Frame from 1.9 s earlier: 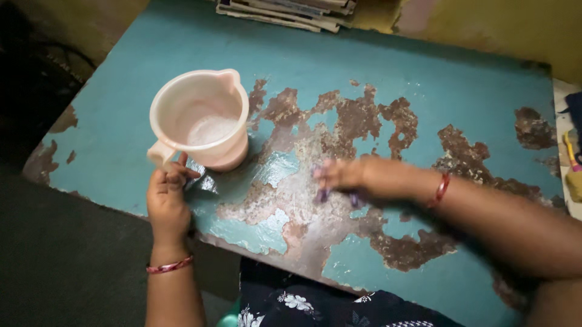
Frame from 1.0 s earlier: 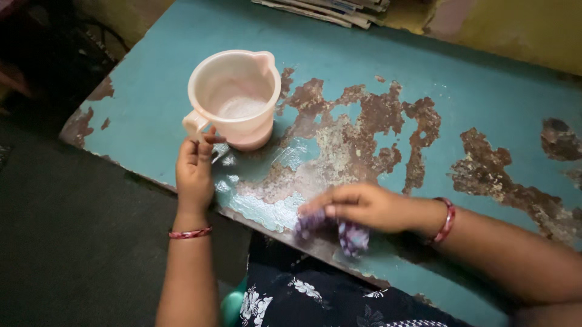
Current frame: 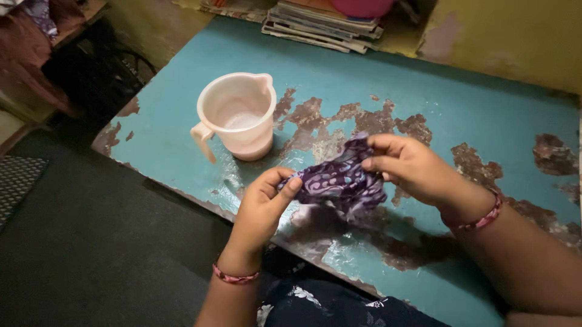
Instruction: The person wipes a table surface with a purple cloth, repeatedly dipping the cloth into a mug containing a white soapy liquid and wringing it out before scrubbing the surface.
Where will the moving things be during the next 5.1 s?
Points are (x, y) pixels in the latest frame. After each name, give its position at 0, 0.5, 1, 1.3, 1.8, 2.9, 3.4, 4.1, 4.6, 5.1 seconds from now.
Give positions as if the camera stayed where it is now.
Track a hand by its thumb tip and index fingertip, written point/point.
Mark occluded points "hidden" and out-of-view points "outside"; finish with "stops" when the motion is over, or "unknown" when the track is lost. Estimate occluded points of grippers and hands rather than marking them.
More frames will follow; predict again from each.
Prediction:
purple patterned cloth: (341, 182) (330, 178) (338, 137) (316, 210) (311, 146) (337, 168) (451, 30) (387, 186) (406, 185) (432, 154)
translucent pale pink plastic mug: (238, 114) (238, 114) (238, 114) (238, 114) (238, 114) (250, 110) (283, 120) (403, 176) (422, 189) (414, 177)
left hand: (297, 182)/(301, 181) (277, 164)/(276, 160) (241, 158)/(244, 146) (262, 244)/(265, 234) (266, 208)/(273, 195) (221, 123)/(235, 136) (258, 135)/(269, 149) (361, 193)/(368, 199) (374, 203)/(377, 213) (371, 197)/(382, 202)
right hand: (365, 167)/(349, 156) (385, 132)/(380, 128) (433, 110)/(420, 108) (430, 189)/(416, 192) (431, 114)/(418, 107) (405, 112)/(401, 107) (357, 48)/(341, 28) (400, 179)/(380, 171) (450, 159)/(422, 158) (498, 124)/(454, 126)

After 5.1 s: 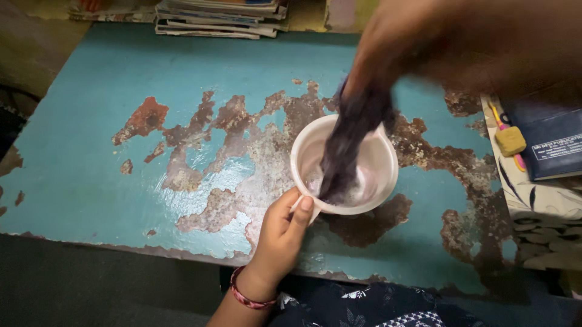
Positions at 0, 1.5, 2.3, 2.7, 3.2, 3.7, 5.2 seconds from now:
purple patterned cloth: (350, 145) (316, 186) (336, 186) (356, 114) (321, 182) hidden hidden
left hand: (309, 199)/(323, 198) (311, 206)/(324, 200) (315, 210)/(325, 202) (315, 208)/(326, 197) (315, 218)/(326, 210) (322, 220)/(326, 218) (329, 220)/(327, 218)
right hand: (401, 100)/(362, 111) (350, 195)/(340, 196) (359, 172)/(339, 175) (411, 77)/(398, 91) (353, 177)/(333, 174) (358, 204)/(353, 200) (326, 167)/(347, 173)

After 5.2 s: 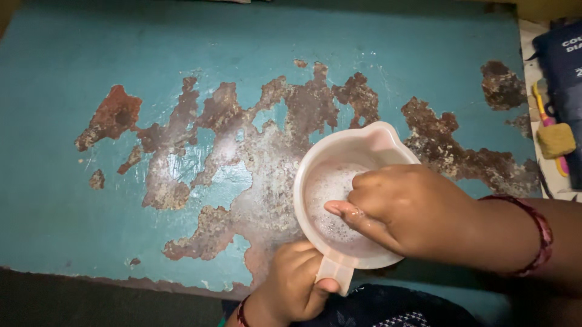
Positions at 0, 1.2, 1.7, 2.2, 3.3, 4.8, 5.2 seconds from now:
purple patterned cloth: hidden (391, 174) (424, 190) (383, 202) (409, 196) (388, 201) (332, 239)
translucent pale pink plastic mug: (356, 195) (355, 205) (359, 205) (356, 201) (358, 200) (338, 203) (334, 195)
left hand: (341, 283)/(337, 268) (327, 288)/(333, 265) (331, 287)/(335, 264) (331, 282)/(335, 262) (336, 286)/(338, 269) (335, 280)/(303, 240) outside/(256, 291)
right hand: (341, 216)/(368, 221) (378, 191)/(350, 173) (377, 193)/(383, 208) (383, 176)/(393, 211) (375, 200)/(385, 214) (370, 224)/(360, 170) (356, 267)/(330, 212)

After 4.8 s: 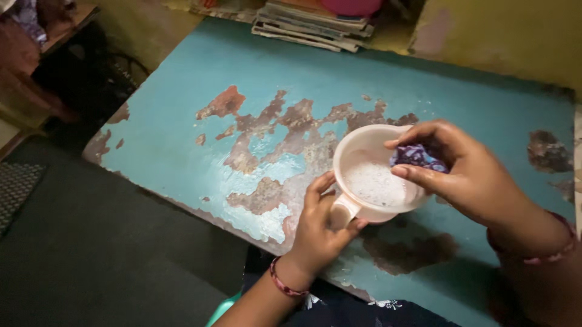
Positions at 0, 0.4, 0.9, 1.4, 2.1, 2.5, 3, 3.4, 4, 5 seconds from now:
purple patterned cloth: (416, 159) (372, 173) (302, 208) (244, 242) (242, 235) (242, 238) (263, 237) (249, 231) (250, 231) (239, 239)
left hand: (365, 225)/(347, 193) (349, 213)/(323, 170) (299, 234)/(277, 195) (249, 241)/(248, 235) (234, 254)/(228, 251) (199, 241)/(209, 242) (246, 252)/(248, 243) (223, 235)/(240, 234) (234, 244)/(222, 237) (173, 248)/(196, 242)
right hand: (400, 171)/(401, 137) (385, 190)/(375, 157) (330, 203)/(325, 185) (261, 255)/(251, 220) (267, 243)/(262, 218) (281, 223)/(280, 215) (281, 236)/(273, 221) (280, 222)/(272, 220) (279, 224)/(271, 219) (294, 188)/(291, 186)

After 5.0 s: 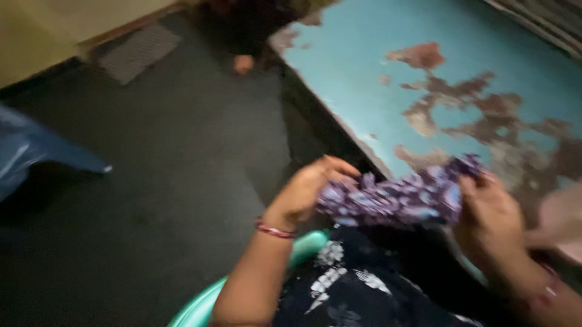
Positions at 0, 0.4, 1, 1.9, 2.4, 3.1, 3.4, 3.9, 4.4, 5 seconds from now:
purple patterned cloth: (396, 197) (425, 171) (384, 185) (427, 159) (451, 158) (443, 163) (443, 163) (406, 157) (396, 167) (371, 152)
translucent pale pink plastic mug: (562, 223) (562, 223) (562, 223) (562, 223) outside (372, 70) (361, 66) (338, 73) (281, 70) (272, 80)
left hand: (330, 166)/(350, 175) (339, 159)/(346, 141) (361, 193)/(378, 186) (402, 142)/(402, 125) (439, 178)/(442, 138) (409, 95)/(397, 106) (391, 85)/(396, 96) (346, 83)/(355, 92) (287, 88)/(297, 98) (260, 89)/(274, 106)
right hand: (468, 185)/(464, 181) (483, 180)/(477, 178) (483, 162)/(479, 163) (573, 241)/outside outside (410, 98)/(405, 96) (431, 102)/(447, 61) (390, 159)/(399, 121) (375, 164)/(362, 133) (345, 135)/(334, 108)

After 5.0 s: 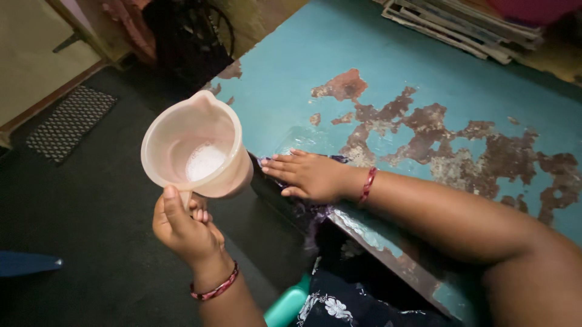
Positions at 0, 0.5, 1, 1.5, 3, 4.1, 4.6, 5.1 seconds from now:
purple patterned cloth: (311, 204) (279, 167) (263, 123) (244, 109) (283, 49) (283, 56) (315, 35) (344, 16)
translucent pale pink plastic mug: (197, 148) (184, 116) (179, 101) (176, 104) (156, 118) (195, 113) (190, 120) (187, 133)
left hand: (166, 190)/(189, 201) (162, 144)/(176, 147) (173, 123)/(175, 126) (175, 117)/(173, 121) (169, 135)/(165, 142) (205, 135)/(206, 140) (188, 138)/(185, 137) (195, 141)/(189, 136)
right hand: (283, 191)/(264, 165) (264, 146)/(262, 112) (250, 107)/(253, 78) (241, 88)/(241, 64) (277, 38)/(286, 16) (267, 48)/(267, 24) unknown

